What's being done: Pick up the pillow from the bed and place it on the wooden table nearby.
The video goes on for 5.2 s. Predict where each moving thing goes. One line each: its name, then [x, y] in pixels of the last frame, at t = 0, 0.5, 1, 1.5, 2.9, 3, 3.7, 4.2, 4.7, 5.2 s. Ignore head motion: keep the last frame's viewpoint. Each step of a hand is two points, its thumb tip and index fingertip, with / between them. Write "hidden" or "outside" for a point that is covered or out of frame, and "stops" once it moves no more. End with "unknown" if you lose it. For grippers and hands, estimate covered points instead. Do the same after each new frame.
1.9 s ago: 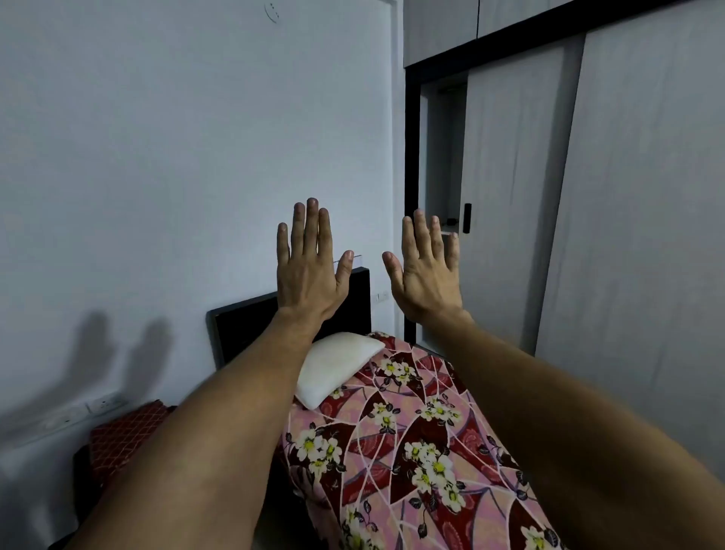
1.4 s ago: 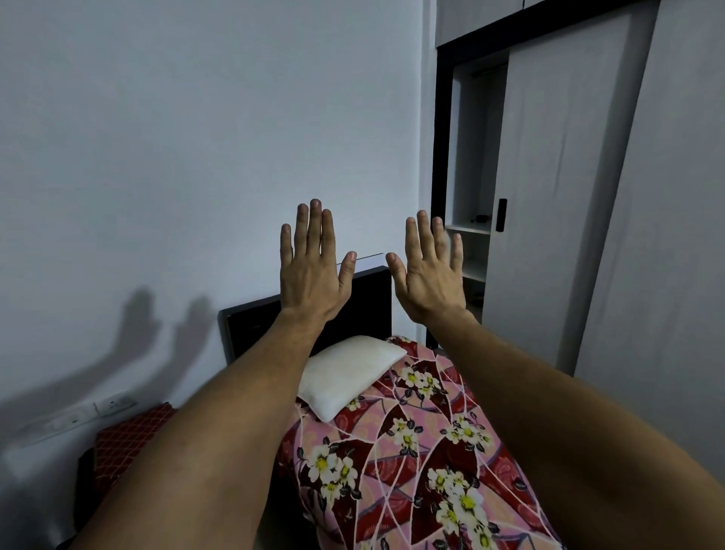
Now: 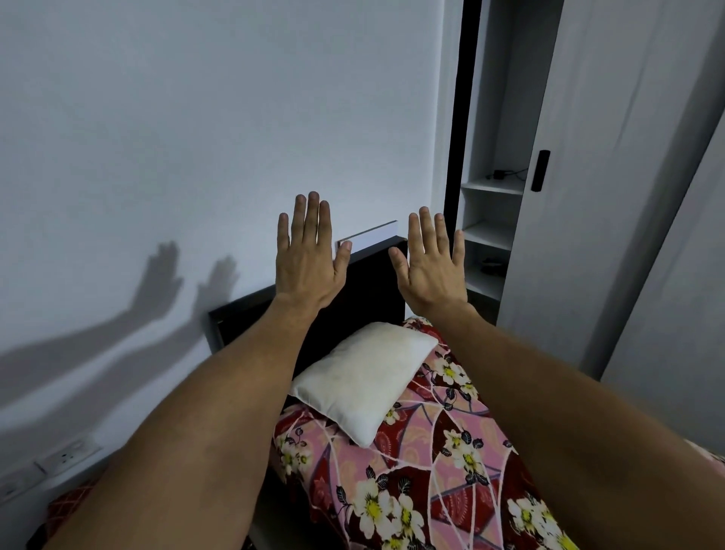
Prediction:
left hand: [343, 241]/[318, 205] [335, 249]/[318, 228] [349, 249]/[336, 235] [348, 263]/[341, 250] [346, 322]/[344, 312] [347, 325]/[345, 316] [350, 341]/[345, 334] [351, 347]/[343, 343] [348, 343]/[340, 345] [345, 343]/[339, 354]
right hand: [395, 248]/[418, 214] [380, 252]/[398, 230] [383, 253]/[400, 238] [375, 264]/[393, 253] [376, 328]/[394, 328] [375, 334]/[392, 333] [378, 352]/[395, 354] [388, 361]/[405, 367] [397, 364]/[410, 374] [405, 367]/[411, 385]

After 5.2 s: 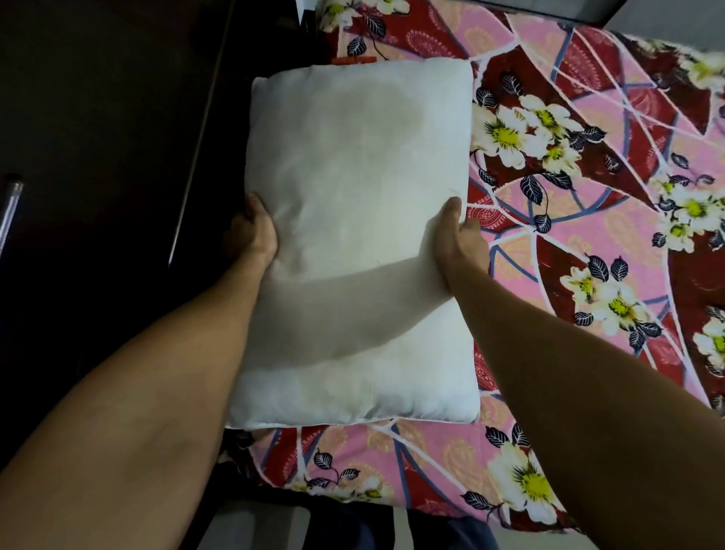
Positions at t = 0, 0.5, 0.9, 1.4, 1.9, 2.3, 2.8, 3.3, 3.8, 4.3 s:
white pillow: [357, 236] [357, 238] [382, 232] [524, 209] outside outside hidden hidden hidden hidden
left hand: [247, 195]/[245, 220] [243, 181]/[242, 201] [261, 151]/[258, 181] [400, 25]/[364, 86] outside unknown
right hand: [460, 200]/[464, 222] [472, 193]/[475, 215] [521, 182]/[517, 202] outside unknown

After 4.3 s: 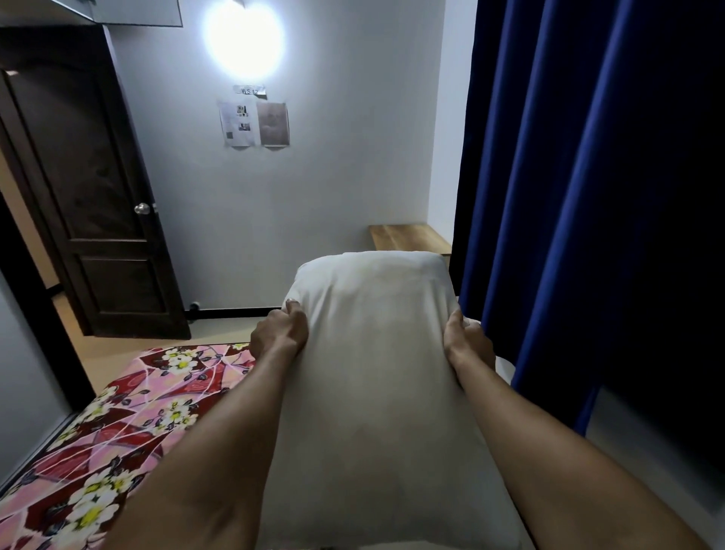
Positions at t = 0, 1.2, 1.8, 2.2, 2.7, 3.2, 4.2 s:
white pillow: [378, 372] [406, 308] [390, 280] [388, 269] [401, 251] [404, 242] [390, 228]
left hand: [289, 302]/[282, 325] [338, 258]/[330, 276] [335, 235]/[329, 250] [340, 230]/[333, 243] [358, 216]/[351, 229] [364, 212]/[359, 224] [360, 203]/[356, 212]
right hand: [462, 308]/[460, 323] [467, 259]/[466, 277] [441, 238]/[442, 255] [436, 231]/[437, 247] [443, 219]/[442, 231] [439, 211]/[439, 223] [422, 203]/[424, 215]

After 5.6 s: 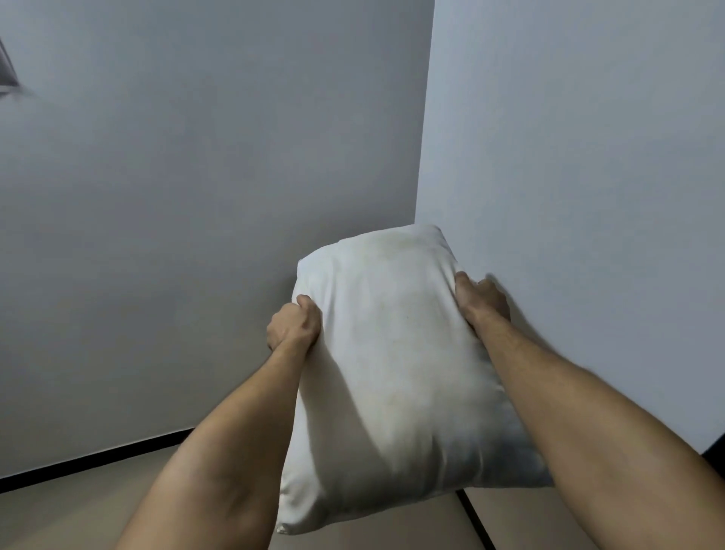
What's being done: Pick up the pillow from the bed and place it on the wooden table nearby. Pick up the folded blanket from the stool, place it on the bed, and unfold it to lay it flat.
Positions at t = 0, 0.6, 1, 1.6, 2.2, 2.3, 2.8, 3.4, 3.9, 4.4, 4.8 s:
white pillow: [393, 355] [390, 304] [395, 285] [393, 297] [395, 306] [396, 307] [397, 308] [380, 298] stops
left hand: [298, 301]/[295, 320] [322, 285]/[320, 303] [330, 279]/[327, 298] [332, 292]/[328, 309] [335, 302]/[329, 319] [336, 304]/[328, 320] [336, 298]/[324, 309] [319, 262]/[310, 271] [248, 241]/[240, 250] [137, 247]/[134, 261] [67, 270]/[65, 286]
right hand: [466, 273]/[479, 288] [450, 256]/[461, 271] [440, 249]/[450, 261] [434, 264]/[443, 274] [430, 273]/[443, 283] [430, 276]/[443, 285] [426, 278]/[445, 288] [388, 256]/[401, 256] [313, 242]/[325, 240] [221, 240]/[234, 237] [168, 243]/[178, 238]

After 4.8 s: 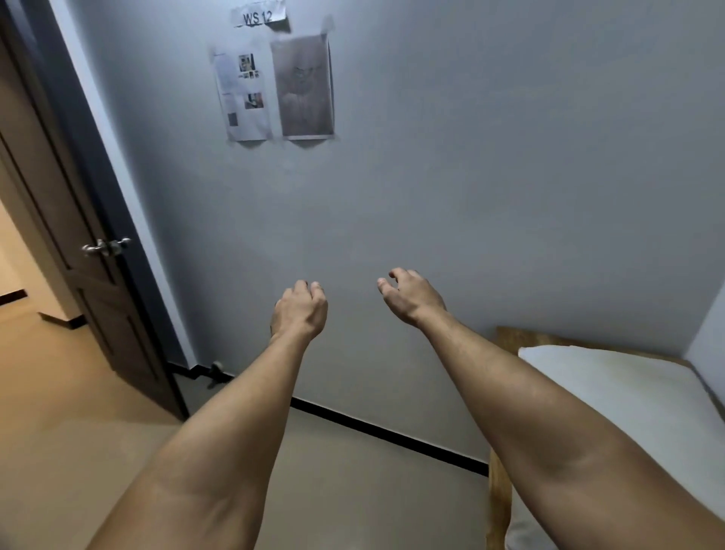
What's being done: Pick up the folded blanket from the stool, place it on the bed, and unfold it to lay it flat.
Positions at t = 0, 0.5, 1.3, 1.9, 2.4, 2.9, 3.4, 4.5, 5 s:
left hand: [310, 283]/[306, 292] [245, 299]/[240, 308] outside unknown
right hand: [382, 278]/[392, 273] [327, 279]/[336, 272] [54, 370]/[90, 351] outside unknown

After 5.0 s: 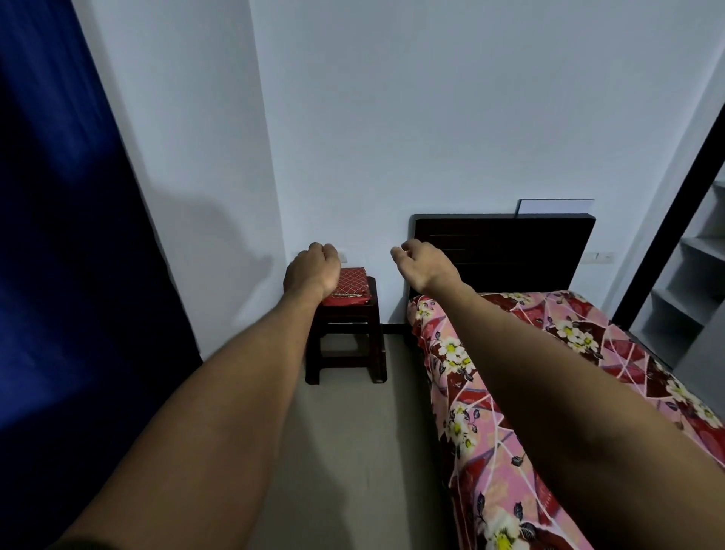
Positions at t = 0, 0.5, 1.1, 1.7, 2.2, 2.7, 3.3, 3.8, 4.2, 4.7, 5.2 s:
left hand: [325, 244]/[321, 255] [303, 232]/[302, 245] [298, 252]/[297, 261] [303, 244]/[300, 253] [303, 235]/[302, 243] [296, 227]/[295, 234] [305, 227]/[302, 237] [318, 230]/[315, 240] [321, 240]/[325, 245] [322, 253]/[323, 264] [327, 266]/[324, 276]
right hand: [396, 247]/[403, 248] [361, 232]/[371, 237] [355, 250]/[364, 258] [358, 241]/[364, 246] [349, 234]/[356, 241] [339, 230]/[346, 237] [353, 224]/[355, 238] [362, 233]/[365, 244] [359, 244]/[361, 253] [357, 257]/[358, 266] [357, 267]/[359, 276]

